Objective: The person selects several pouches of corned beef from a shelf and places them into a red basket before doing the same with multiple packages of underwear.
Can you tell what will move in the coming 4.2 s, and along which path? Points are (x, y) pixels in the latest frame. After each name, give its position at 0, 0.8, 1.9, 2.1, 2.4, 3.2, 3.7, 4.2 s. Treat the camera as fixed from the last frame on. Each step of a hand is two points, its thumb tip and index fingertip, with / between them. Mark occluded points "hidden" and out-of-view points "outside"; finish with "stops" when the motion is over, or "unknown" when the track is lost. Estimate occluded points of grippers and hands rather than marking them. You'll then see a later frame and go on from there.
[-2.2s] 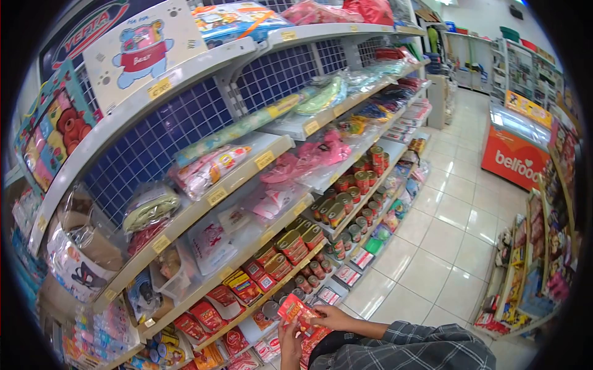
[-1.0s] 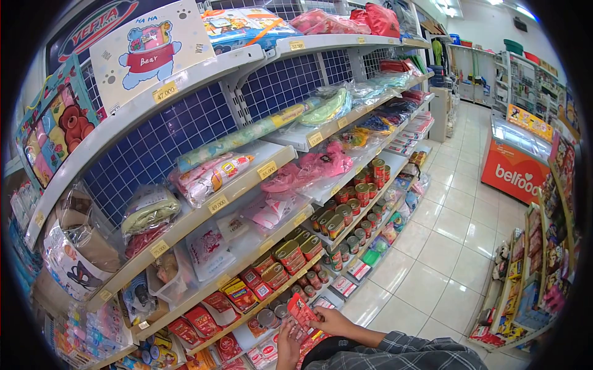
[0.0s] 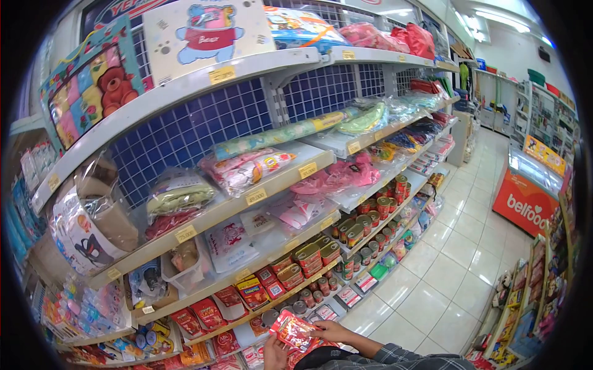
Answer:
red corned beef pouch: (295, 332) (247, 361) (232, 361) (260, 367) outside (292, 361) (300, 357) (308, 355)
left hand: (274, 334)/(280, 332) (235, 361)/(237, 360) outside outside outside outside stops
right hand: (308, 335)/(308, 334) (251, 363)/(258, 361) outside/(241, 361) outside/(271, 366) (306, 367)/(307, 368) (301, 364)/(302, 361) (306, 364)/(301, 355) (317, 354)/(321, 347)

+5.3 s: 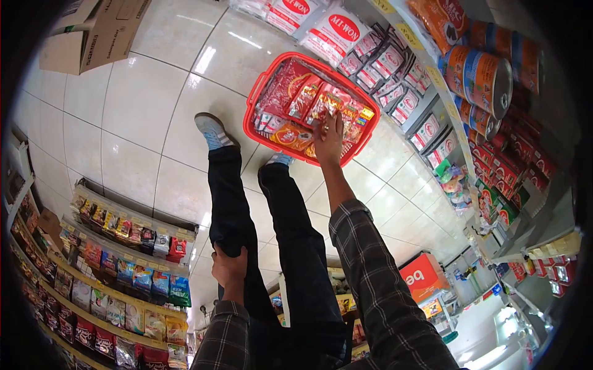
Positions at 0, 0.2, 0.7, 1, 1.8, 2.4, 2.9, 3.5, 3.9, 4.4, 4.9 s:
left hand: (243, 251)/(215, 245) (239, 251)/(211, 244) (211, 240)/(187, 232) (199, 232)/(176, 225) (151, 293)/(152, 283) unknown
right hand: (317, 127)/(329, 111) (318, 132)/(327, 113) (300, 52)/(307, 27) unknown

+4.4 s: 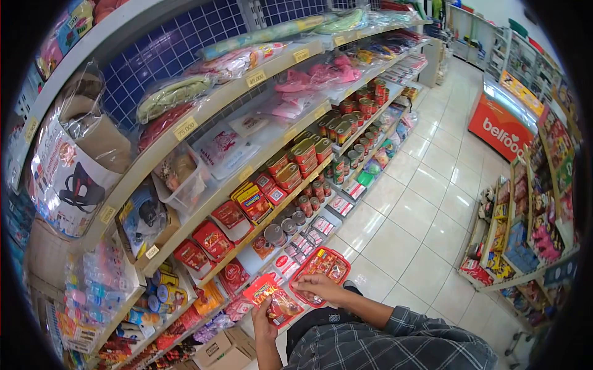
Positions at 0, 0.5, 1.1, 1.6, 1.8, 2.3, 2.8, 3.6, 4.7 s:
red corned beef pouch: (273, 300) (269, 306) (281, 305) (272, 305) (270, 302) (275, 293) (302, 272) (343, 284) hidden
left hand: (269, 298)/(268, 295) (268, 307)/(265, 301) (280, 311)/(280, 305) (273, 315)/(272, 309) (276, 315)/(274, 309) (277, 302)/(276, 297) (301, 275)/(301, 272) (373, 321)/(356, 339) (366, 345)/(361, 346)
right hand: (296, 288)/(295, 296) (306, 276)/(308, 296) (289, 315)/(286, 312) (284, 323)/(283, 320) (283, 323)/(283, 317) (295, 310)/(296, 307) (321, 271)/(322, 270) (343, 281)/(346, 279) (349, 289)/(351, 287)

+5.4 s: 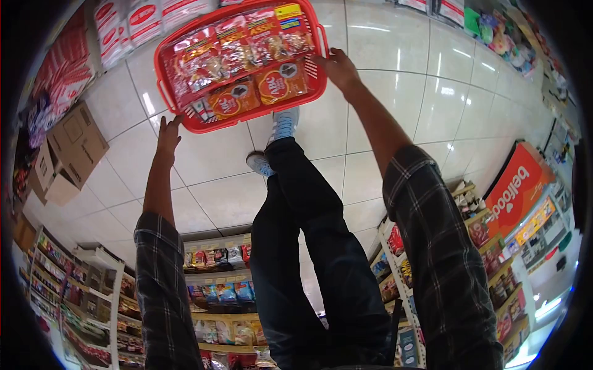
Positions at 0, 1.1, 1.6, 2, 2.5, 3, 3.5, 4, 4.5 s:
red plastic shopping basket: (241, 63) (258, 63) (232, 129) (185, 277) (324, 326) (474, 250) (527, 192) (540, 187) (542, 180)
left hand: (177, 115)/(169, 115) (236, 63)/(219, 83) (174, 120)/(162, 154) (122, 276)/(136, 306) (250, 369)/(235, 366) (473, 261)/(457, 279) (538, 193)/(534, 205) (552, 184)/(552, 196) (552, 181)/(553, 190)
right hand: (311, 58)/(331, 51) (266, 178)/(271, 158) (335, 304)/(333, 299) (329, 329)/(323, 328) (390, 313)/(385, 308) (418, 297)/(412, 292) (473, 283)/(469, 278) (463, 262)/(457, 260) (491, 247)/(489, 244)

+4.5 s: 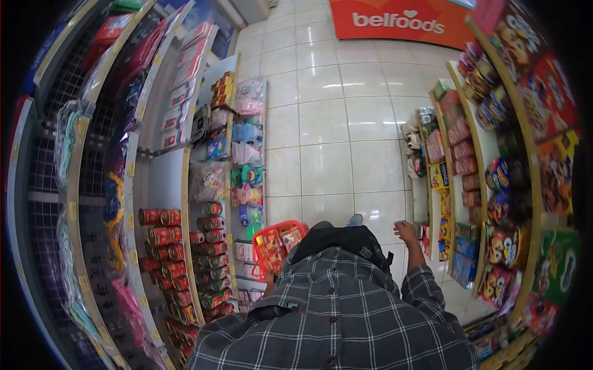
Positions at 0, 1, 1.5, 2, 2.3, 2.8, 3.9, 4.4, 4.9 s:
red plastic shopping basket: (281, 250) (280, 199) (273, 181) (277, 151) (286, 144) (294, 138) (287, 137) (287, 142) (292, 147)
left hand: (268, 266)/(269, 271) (269, 206)/(270, 207) (257, 180)/(260, 181) (262, 146)/(265, 146) (272, 139)/(276, 139) (285, 131)/(287, 133) (273, 134)/(275, 134) (272, 145)/(276, 145) (278, 155)/(280, 159)
right hand: (395, 222)/(394, 223) (368, 120)/(369, 125) (347, 110)/(353, 115) (322, 96)/(333, 97) (326, 109)/(321, 93) (332, 110)/(324, 97) (333, 114)/(329, 103) (334, 116)/(330, 105) (337, 119)/(332, 108)

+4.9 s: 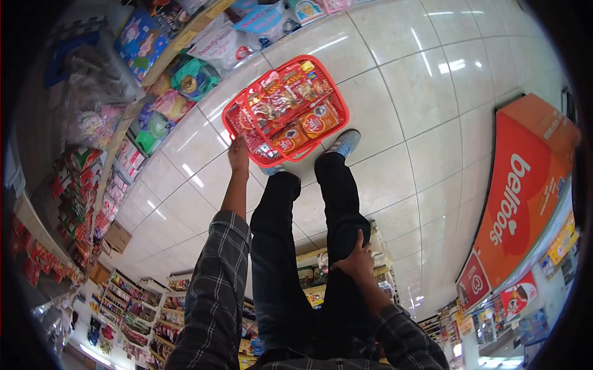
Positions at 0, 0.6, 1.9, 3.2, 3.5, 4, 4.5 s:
left hand: (242, 137)/(242, 134) (329, 139)/(325, 145) unknown
right hand: (337, 266)/(364, 230) (343, 264)/(372, 231) (435, 280)/(430, 268) unknown

